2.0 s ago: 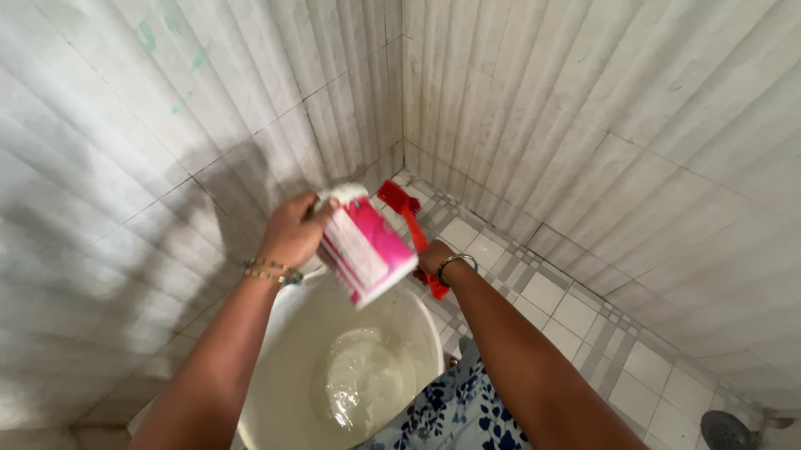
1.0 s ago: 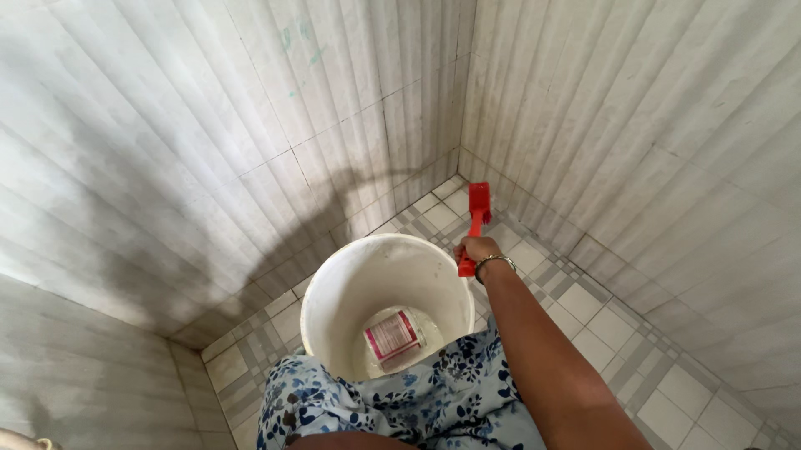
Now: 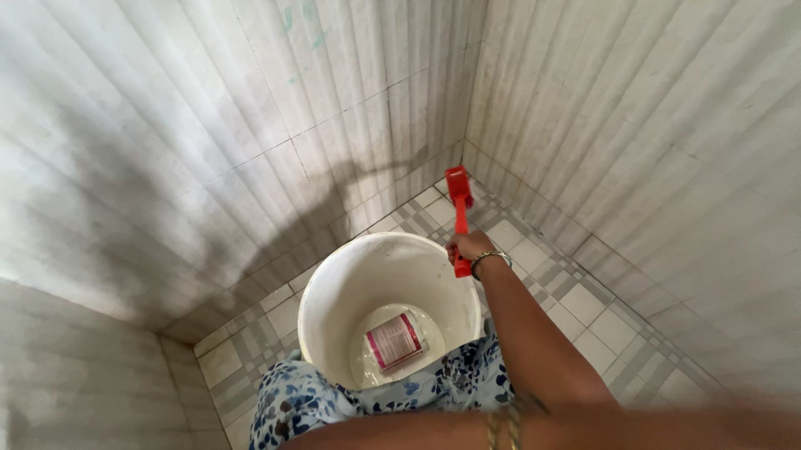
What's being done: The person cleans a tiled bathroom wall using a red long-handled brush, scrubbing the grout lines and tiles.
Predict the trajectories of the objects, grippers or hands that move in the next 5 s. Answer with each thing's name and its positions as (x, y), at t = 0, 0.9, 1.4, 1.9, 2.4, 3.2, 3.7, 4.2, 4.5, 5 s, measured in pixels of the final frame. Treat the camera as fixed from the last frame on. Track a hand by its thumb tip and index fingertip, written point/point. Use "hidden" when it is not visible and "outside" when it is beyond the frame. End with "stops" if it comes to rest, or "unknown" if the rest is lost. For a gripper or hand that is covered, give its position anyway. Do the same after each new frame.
red long-handled brush: (461, 219) (438, 265) (407, 276) (427, 260) (625, 355) (507, 237) (519, 245) (522, 236) (574, 291) (516, 232)
left hand: (651, 429)/(666, 369) (372, 240)/(365, 222) (368, 254)/(367, 230) (368, 251)/(368, 228) (371, 248)/(368, 227) (372, 249)/(371, 233) (367, 250)/(368, 242) (364, 249)/(367, 246) (363, 247)/(366, 247) (363, 253)/(364, 253)
right hand: (452, 241)/(451, 249) (472, 286)/(483, 286) (445, 302)/(454, 299) (455, 291)/(468, 293) (634, 395)/(642, 404) (515, 278)/(527, 282) (522, 277)/(522, 285) (522, 258)/(520, 275) (577, 320)/(571, 335) (523, 258)/(524, 275)

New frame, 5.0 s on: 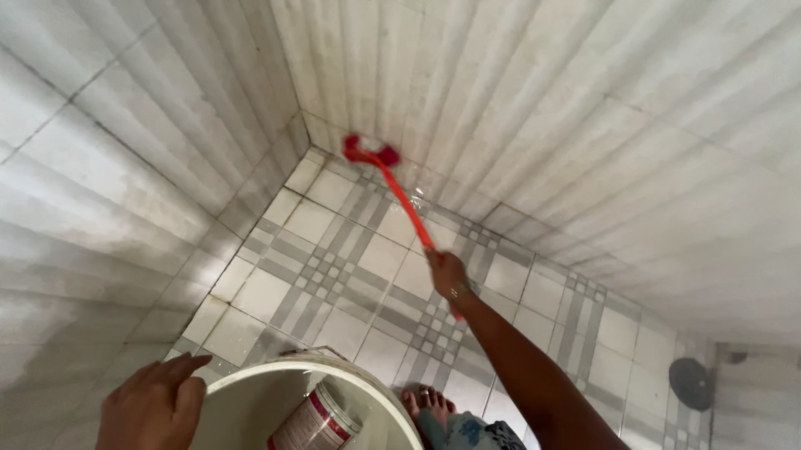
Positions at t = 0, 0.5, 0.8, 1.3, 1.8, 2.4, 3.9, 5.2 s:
red long-handled brush: (413, 216) (410, 217) (497, 263) (361, 163) (472, 249) (612, 326) (351, 232) outside
left hand: (189, 373)/(200, 357) (190, 375)/(200, 357) (188, 374)/(196, 355) (189, 374)/(195, 354) (181, 370)/(191, 357) (168, 382)/(175, 348) (261, 388)/(249, 359) (131, 428)/(102, 405)
right hand: (430, 248)/(435, 264) (425, 246)/(424, 264) (515, 303)/(504, 309) (393, 206)/(401, 230) (492, 277)/(485, 286) (615, 361)/(612, 370) (363, 257)/(367, 278) (62, 327)/(71, 364)

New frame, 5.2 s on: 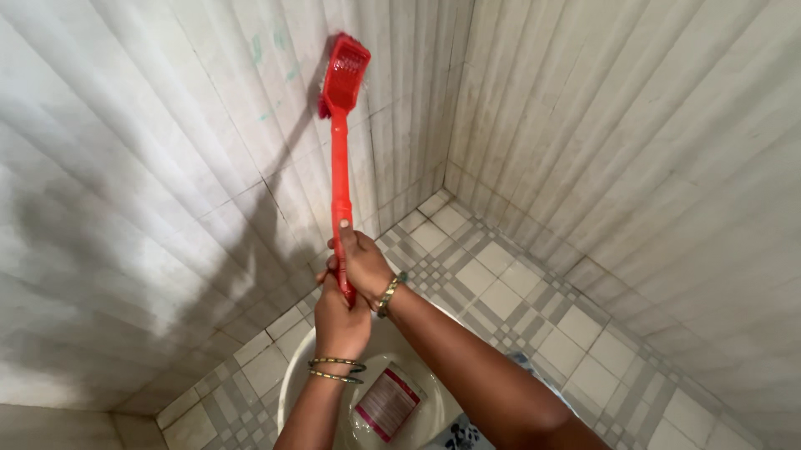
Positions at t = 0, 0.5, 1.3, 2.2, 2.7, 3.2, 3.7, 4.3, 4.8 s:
red long-handled brush: (340, 169) (333, 168) (334, 239) (350, 241) (347, 244) (338, 239) (318, 241) (313, 192) (331, 170)
left hand: (363, 292)/(349, 277) (344, 295)/(328, 281) (335, 313)/(320, 307) (355, 303)/(337, 297) (354, 305)/(338, 303) (341, 308)/(327, 300) (317, 325)/(299, 316) (320, 313)/(302, 300) (344, 292)/(327, 285)
right hand: (349, 230)/(334, 255) (333, 227)/(322, 253) (326, 254)/(320, 281) (342, 251)/(336, 277) (340, 254)/(335, 280) (334, 248)/(326, 275) (314, 257)/(306, 283) (314, 237)/(308, 267) (331, 219)/(325, 249)

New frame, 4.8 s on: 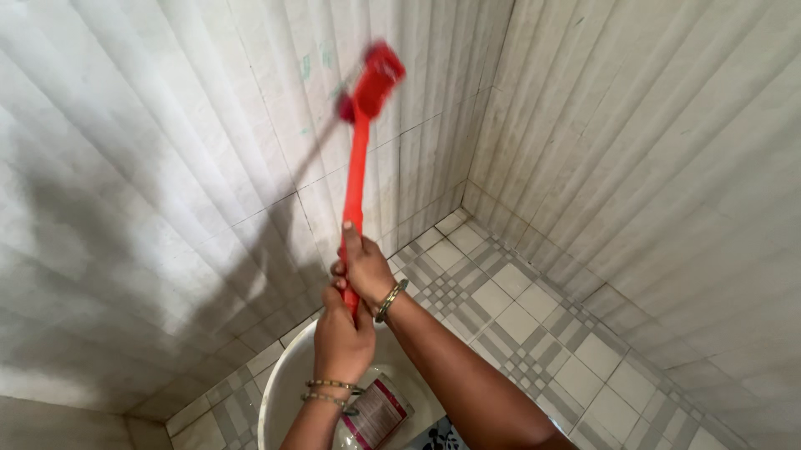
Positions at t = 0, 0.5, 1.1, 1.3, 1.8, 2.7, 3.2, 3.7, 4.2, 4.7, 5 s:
red long-handled brush: (355, 181) (379, 196) (379, 246) (380, 209) (355, 207) (365, 248) (410, 210) (395, 225) (410, 119) (441, 148) (435, 230)
left hand: (364, 307)/(346, 299) (382, 301)/(365, 298) (386, 309)/(369, 308) (379, 306)/(363, 303) (356, 316)/(338, 305) (368, 330)/(352, 325) (395, 310)/(385, 295) (394, 331)/(378, 310) (394, 297)/(372, 265) (386, 294)/(372, 275) (394, 295)/(384, 283)
right hand: (353, 231)/(345, 261) (371, 234)/(365, 263) (371, 255)/(365, 283) (372, 239)/(366, 269) (349, 242)/(343, 274) (358, 267)/(349, 294) (391, 263)/(380, 269) (384, 259)/(380, 263) (397, 157)/(400, 172) (431, 162)/(426, 179) (421, 248)/(424, 251)

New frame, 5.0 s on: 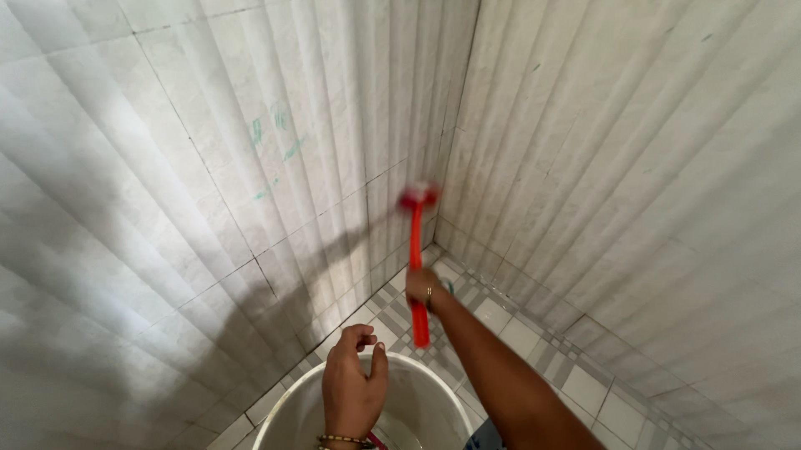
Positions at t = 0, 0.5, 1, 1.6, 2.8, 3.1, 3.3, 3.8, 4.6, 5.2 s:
red long-handled brush: (416, 260) (434, 215) (448, 224) (406, 270) (317, 359) (312, 344) (315, 365) (339, 329) (304, 377) (355, 325)
left hand: (380, 345)/(368, 332) (377, 348)/(359, 325) (373, 351)/(355, 330) (371, 337)/(356, 329) (306, 396)/(333, 436) (305, 397)/(332, 438) (307, 406)/(338, 441) (332, 370)/(358, 401) (318, 419)/(352, 431) (259, 385)/(261, 401)
right hand: (403, 279)/(406, 282) (425, 237)/(424, 247) (441, 240)/(446, 246) (401, 279)/(409, 294) (304, 353)/(301, 376) (303, 346)/(303, 368) (303, 362)/(304, 385) (327, 328)/(322, 349) (297, 387)/(302, 400) (330, 331)/(339, 335)

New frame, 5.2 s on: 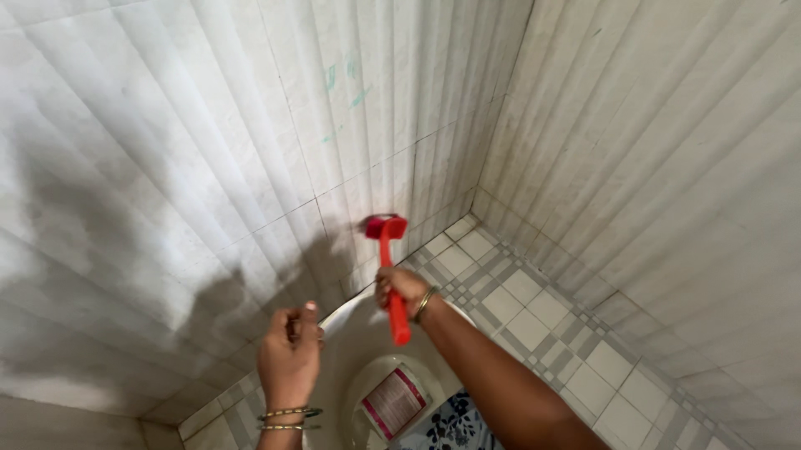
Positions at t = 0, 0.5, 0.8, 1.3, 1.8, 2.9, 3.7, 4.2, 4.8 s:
red long-handled brush: (389, 275) (383, 270) (376, 280) (387, 263) (384, 260) (364, 266) (368, 282) (379, 275) (380, 262)
left hand: (309, 305)/(308, 321) (325, 302)/(319, 309) (333, 297)/(325, 300) (349, 305)/(335, 307) (353, 305)/(337, 306) (341, 295)/(355, 306) (353, 309)/(377, 345) (370, 299)/(393, 330) (371, 290)/(394, 322)
right hand: (366, 278)/(374, 282) (369, 279)/(377, 287) (358, 290)/(364, 298) (359, 283)/(361, 294) (367, 280)/(370, 292) (356, 297)/(369, 290) (352, 286)/(353, 298) (365, 280)/(368, 294) (367, 271)/(370, 286)

